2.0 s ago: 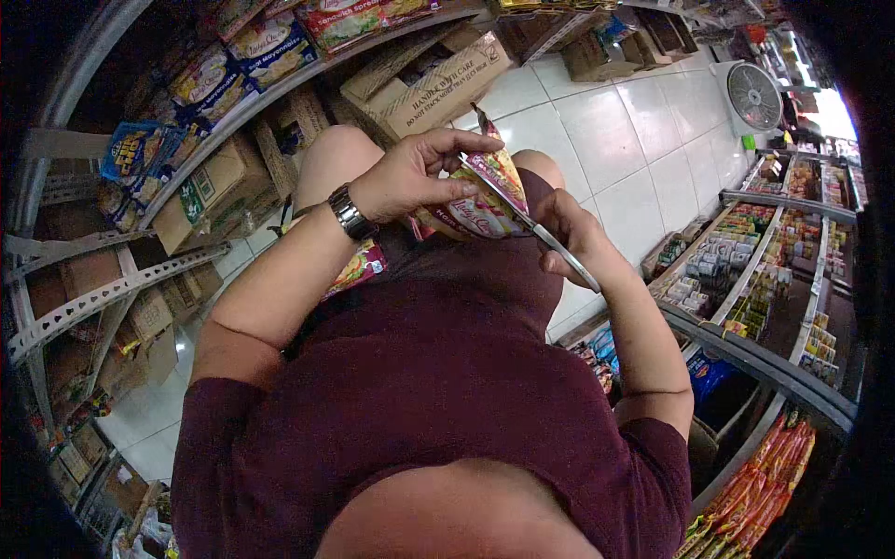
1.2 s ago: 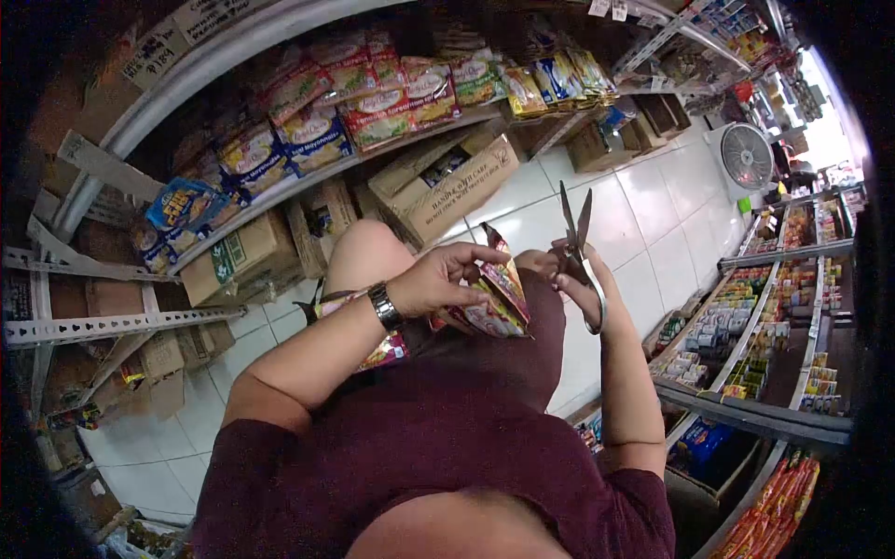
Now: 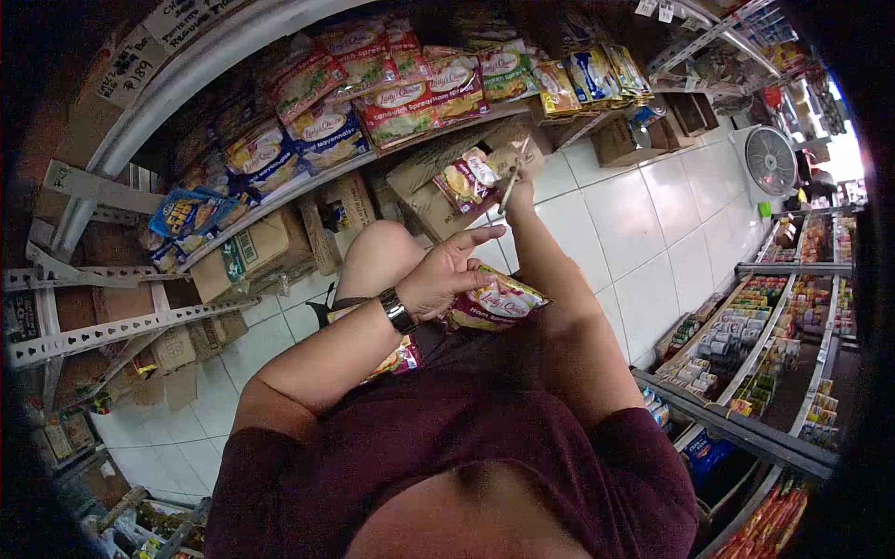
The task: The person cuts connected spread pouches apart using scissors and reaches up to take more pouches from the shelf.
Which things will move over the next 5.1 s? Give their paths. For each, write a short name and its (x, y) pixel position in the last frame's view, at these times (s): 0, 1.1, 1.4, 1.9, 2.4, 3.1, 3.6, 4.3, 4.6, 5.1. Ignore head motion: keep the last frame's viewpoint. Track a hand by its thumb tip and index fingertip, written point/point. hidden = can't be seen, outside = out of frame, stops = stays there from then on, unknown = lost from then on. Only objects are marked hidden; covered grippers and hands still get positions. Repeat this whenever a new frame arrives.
metal scissors: (513, 175) (526, 177) (513, 167) (558, 214) (591, 260) (606, 352) (585, 357) (586, 353) (584, 351) (577, 350)
strip of ham spread pouches: (495, 299) (497, 304) (497, 305) (496, 284) (527, 266) (514, 301) (517, 312) (517, 315) (513, 318) (513, 322)
left hand: (493, 278)/(501, 232) (500, 285)/(513, 239) (499, 285)/(514, 241) (486, 262)/(493, 218) (497, 276)/(503, 227) (502, 294)/(517, 259) (506, 305)/(521, 249) (508, 305)/(523, 248) (509, 308)/(526, 250) (510, 310)/(530, 256)
right hand: (496, 177)/(504, 167) (495, 188)/(498, 169) (487, 179)/(498, 160) (549, 211)/(535, 203) (558, 269)/(559, 242) (610, 370)/(593, 352) (586, 390)/(572, 350) (584, 383)/(575, 353) (581, 386)/(576, 347) (569, 386)/(576, 347)

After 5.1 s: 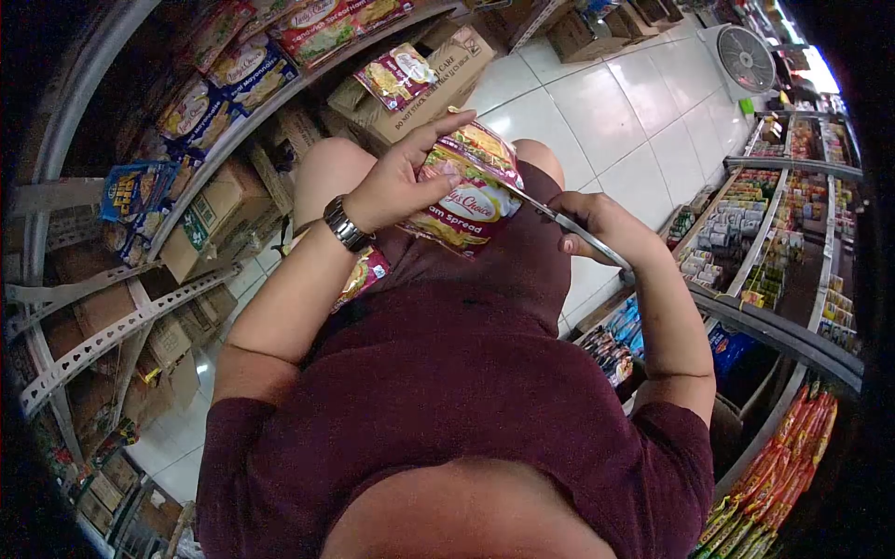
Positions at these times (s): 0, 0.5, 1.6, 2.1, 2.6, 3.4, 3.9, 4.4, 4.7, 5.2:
metal scissors: (557, 218) (552, 218) (533, 216) (531, 213) (530, 214) (530, 213) (528, 214) (526, 215) (575, 176) (569, 149)
strip of ham spread pouches: (467, 190) (469, 189) (466, 202) (468, 203) (467, 203) (467, 205) (466, 217) (467, 221) (467, 212) (452, 191)
left hand: (459, 176)/(469, 113) (464, 175)/(474, 120) (466, 183)/(479, 135) (470, 187)/(486, 139) (467, 187)/(481, 137) (462, 193)/(478, 141) (467, 201)/(484, 147) (466, 206)/(484, 151) (460, 196)/(474, 140) (447, 171)/(456, 116)
right hand: (554, 259)/(556, 219) (551, 260)/(552, 225) (530, 253)/(530, 216) (526, 248)/(528, 216) (531, 251)/(523, 212) (541, 251)/(524, 215) (543, 245)/(527, 221) (541, 249)/(520, 221) (563, 192)/(542, 187) (539, 138)/(548, 125)

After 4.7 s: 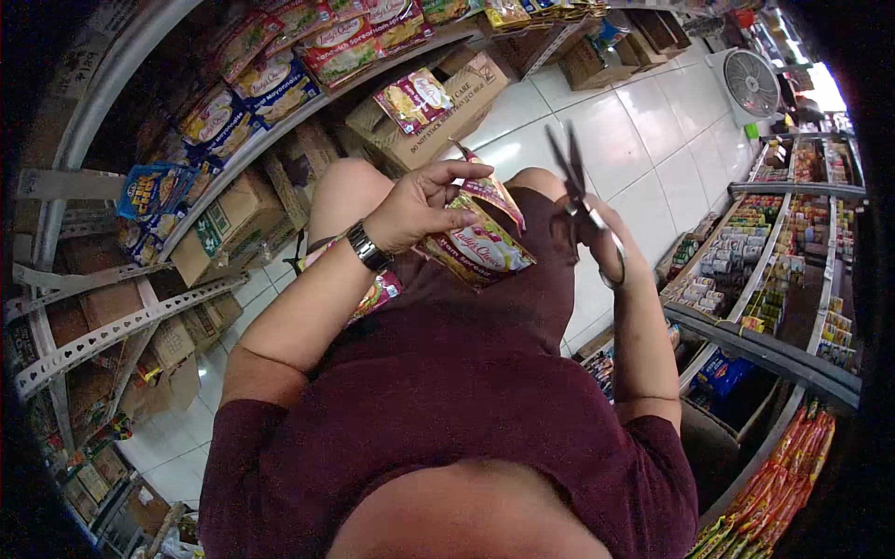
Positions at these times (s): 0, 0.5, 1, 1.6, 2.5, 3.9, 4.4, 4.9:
metal scissors: (582, 207) (577, 180) (535, 173) (536, 168) (535, 115) (520, 129) (510, 138) (552, 141)
strip of ham spread pouches: (480, 239) (466, 218) (460, 203) (478, 167) (480, 126) (455, 122) (449, 162) (449, 30)
single ham spread pouch: (414, 101) (414, 101) (414, 101) (432, 96) hidden hidden hidden hidden
left hand: (474, 223)/(489, 171) (463, 199)/(474, 147) (448, 159)/(440, 130) (437, 94)/(426, 74) (453, 75)/(479, 97) (457, 117)/(463, 108) (451, 155)/(462, 127) (448, 30)/(441, 6)
right hand: (570, 223)/(550, 216) (549, 170)/(558, 156) (502, 184)/(502, 160) (505, 166)/(498, 150) (496, 116)/(505, 98) (484, 146)/(496, 123) (485, 179)/(489, 136) (554, 136)/(529, 130)

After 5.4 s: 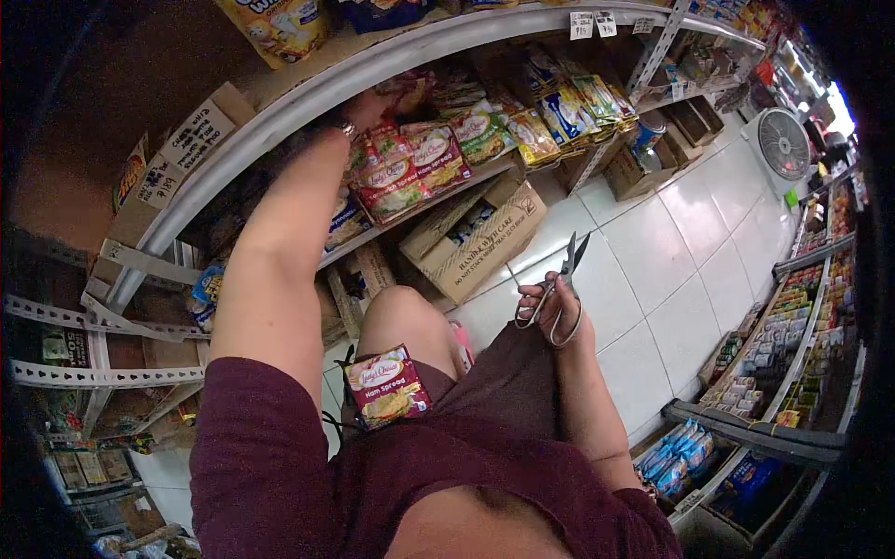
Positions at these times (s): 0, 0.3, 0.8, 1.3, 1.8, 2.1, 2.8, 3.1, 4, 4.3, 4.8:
left hand: (408, 91)/(372, 60) (408, 102)/(385, 62) (407, 100)/(408, 77) (404, 104)/(403, 86) (397, 113)/(417, 87) (398, 118)/(416, 107) (403, 99)/(408, 89) (416, 93)/(415, 83) (411, 109)/(418, 102) (421, 107)/(425, 93) (402, 273)/(401, 256)

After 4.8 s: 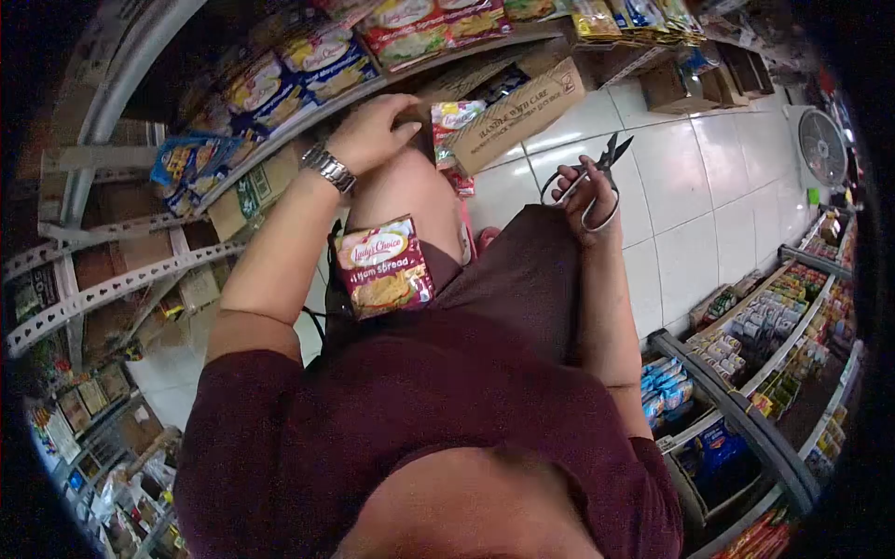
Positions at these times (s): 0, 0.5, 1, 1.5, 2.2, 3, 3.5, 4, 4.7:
metal scissors: (596, 176) (561, 182) (496, 217) (538, 203) (639, 183) (698, 211) (613, 322) (603, 316) (605, 310)
strip of ham spread pouches: (383, 268) (386, 272) (459, 269) (455, 212) (510, 217) (529, 242) (494, 214) (493, 220) (488, 220)
left hand: (415, 130)/(415, 109) (371, 268)/(366, 238) (413, 303)/(441, 311) (433, 229)/(420, 179) (466, 255)/(461, 228) (500, 256)/(522, 216) (473, 209)/(482, 152) (469, 224)/(481, 163) (480, 192)/(477, 162)
right hand: (591, 166)/(582, 159) (540, 186)/(540, 171) (490, 240)/(451, 217) (497, 214)/(520, 191) (564, 207)/(597, 159) (672, 200)/(672, 178) (610, 378)/(597, 302) (596, 375)/(583, 294) (601, 369)/(586, 288)

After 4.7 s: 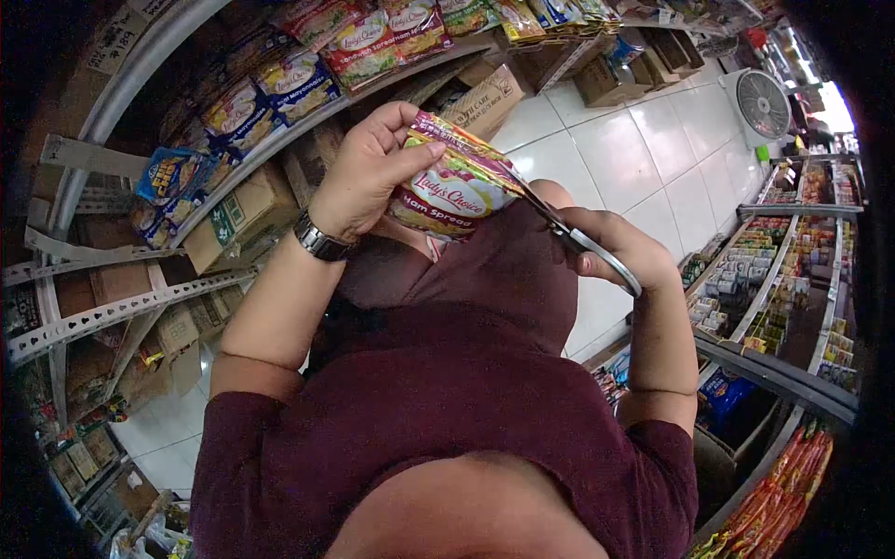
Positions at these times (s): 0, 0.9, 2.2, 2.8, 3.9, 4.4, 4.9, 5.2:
metal scissors: (566, 231) (562, 234) (548, 231) (544, 233) (533, 226) (536, 229) (555, 203) (552, 188)
strip of ham spread pouches: (450, 179) (451, 179) (459, 188) (462, 193) (467, 193) (474, 202) (474, 197) (503, 200)
left hand: (441, 144)/(436, 125) (439, 150)/(434, 125) (451, 180)/(467, 113) (453, 191)/(473, 123) (455, 194)/(475, 133) (466, 196)/(482, 141) (458, 187)/(472, 132) (482, 200)/(498, 144)
right hand: (577, 272)/(547, 225) (576, 278)/(542, 227) (552, 277)/(545, 233) (557, 274)/(546, 236) (537, 278)/(546, 215) (531, 278)/(550, 214) (560, 240)/(545, 198) (578, 174)/(526, 177)

